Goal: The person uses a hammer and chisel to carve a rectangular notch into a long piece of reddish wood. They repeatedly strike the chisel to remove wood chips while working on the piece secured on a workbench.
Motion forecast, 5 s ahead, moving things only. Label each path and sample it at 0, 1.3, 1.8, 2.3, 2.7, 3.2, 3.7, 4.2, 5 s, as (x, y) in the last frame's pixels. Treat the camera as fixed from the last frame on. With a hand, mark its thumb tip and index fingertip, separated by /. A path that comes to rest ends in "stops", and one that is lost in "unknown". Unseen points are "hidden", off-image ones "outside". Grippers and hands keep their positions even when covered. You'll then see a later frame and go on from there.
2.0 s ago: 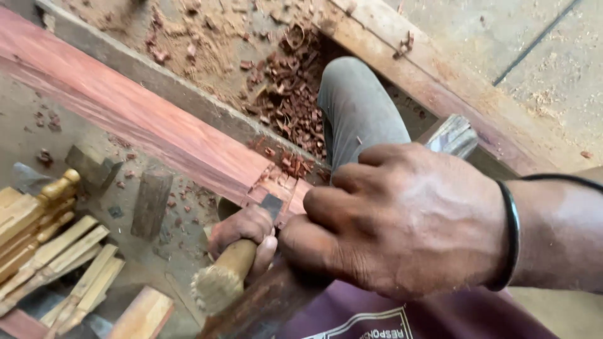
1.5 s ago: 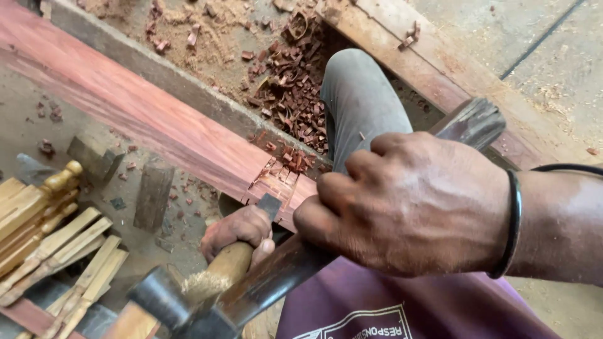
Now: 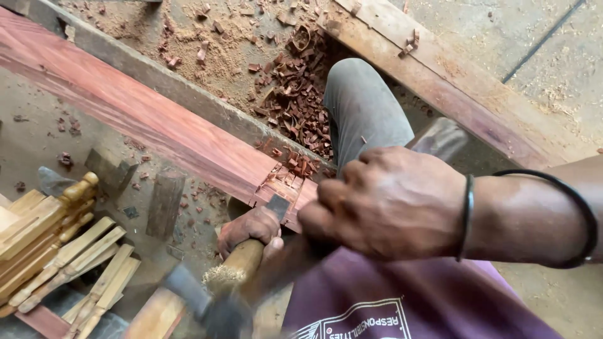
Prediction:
claw hammer with dark wooden handle: (297, 256) (290, 289) (289, 269) (287, 269) (290, 260) (289, 246) (282, 253) (283, 236) (280, 241)
wooden-handled chisel: (248, 251) (242, 249) (244, 244) (246, 246) (246, 238) (236, 242) (226, 242) (228, 237) (233, 235)
left hand: (282, 238)/(270, 240) (272, 234)/(259, 237) (275, 234)/(262, 234) (263, 223)/(251, 225) (274, 240)/(267, 233) (256, 234)/(256, 229) (257, 225)/(247, 229) (245, 228)/(243, 229) (244, 228)/(250, 222)
right hand: (329, 230)/(327, 211) (331, 243)/(327, 225) (318, 236)/(315, 217) (326, 237)/(316, 216) (329, 228)/(326, 202) (334, 214)/(320, 198) (317, 228)/(309, 207) (316, 215)/(315, 197) (314, 218)/(314, 199)

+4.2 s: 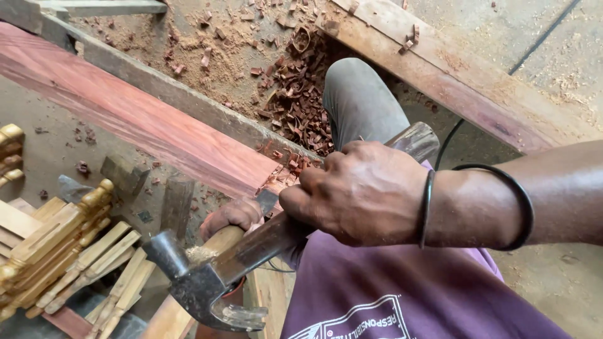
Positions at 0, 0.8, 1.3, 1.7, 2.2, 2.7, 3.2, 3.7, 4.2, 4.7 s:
claw hammer with dark wooden handle: (281, 233) (278, 238) (276, 264) (276, 249) (279, 254) (284, 227) (281, 239) (289, 217) (282, 217) (288, 209)
wooden-handled chisel: (231, 235) (237, 233) (240, 234) (244, 228) (225, 250) (234, 233) (238, 230) (245, 220) (237, 220) (242, 215)
left hand: (247, 226)/(246, 228) (247, 227)/(253, 221) (276, 224)/(263, 225) (277, 223)/(266, 218) (247, 239)/(247, 240) (254, 232)/(251, 228) (264, 222)/(260, 223) (261, 215)/(259, 215) (268, 212)/(272, 212) (238, 203)/(256, 204)
right hand: (314, 212)/(313, 195) (312, 216)/(313, 196) (309, 231)/(300, 211) (307, 221)/(306, 203) (311, 226)/(305, 207) (322, 203)/(304, 186) (314, 210)/(298, 190) (317, 197)/(319, 185) (315, 212)/(298, 190) (330, 199)/(299, 174)

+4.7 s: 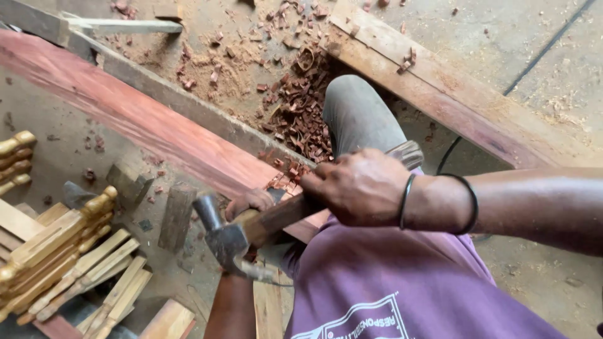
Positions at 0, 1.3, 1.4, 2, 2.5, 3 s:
claw hammer with dark wooden handle: (294, 209) (287, 233) (283, 255) (278, 246) (268, 252) (264, 247)
wooden-handled chisel: (249, 216) (241, 233) (230, 232) (227, 244) (231, 237) (235, 239)
left hand: (245, 203)/(262, 206) (272, 217)/(265, 214) (256, 222)/(250, 222) (260, 228)/(248, 232) (255, 238)/(251, 229) (255, 223)/(261, 224)
right hand: (335, 200)/(305, 175) (314, 263)/(332, 200) (302, 284)/(317, 214) (306, 233)/(308, 204) (287, 264)/(286, 201) (281, 279)/(295, 203)

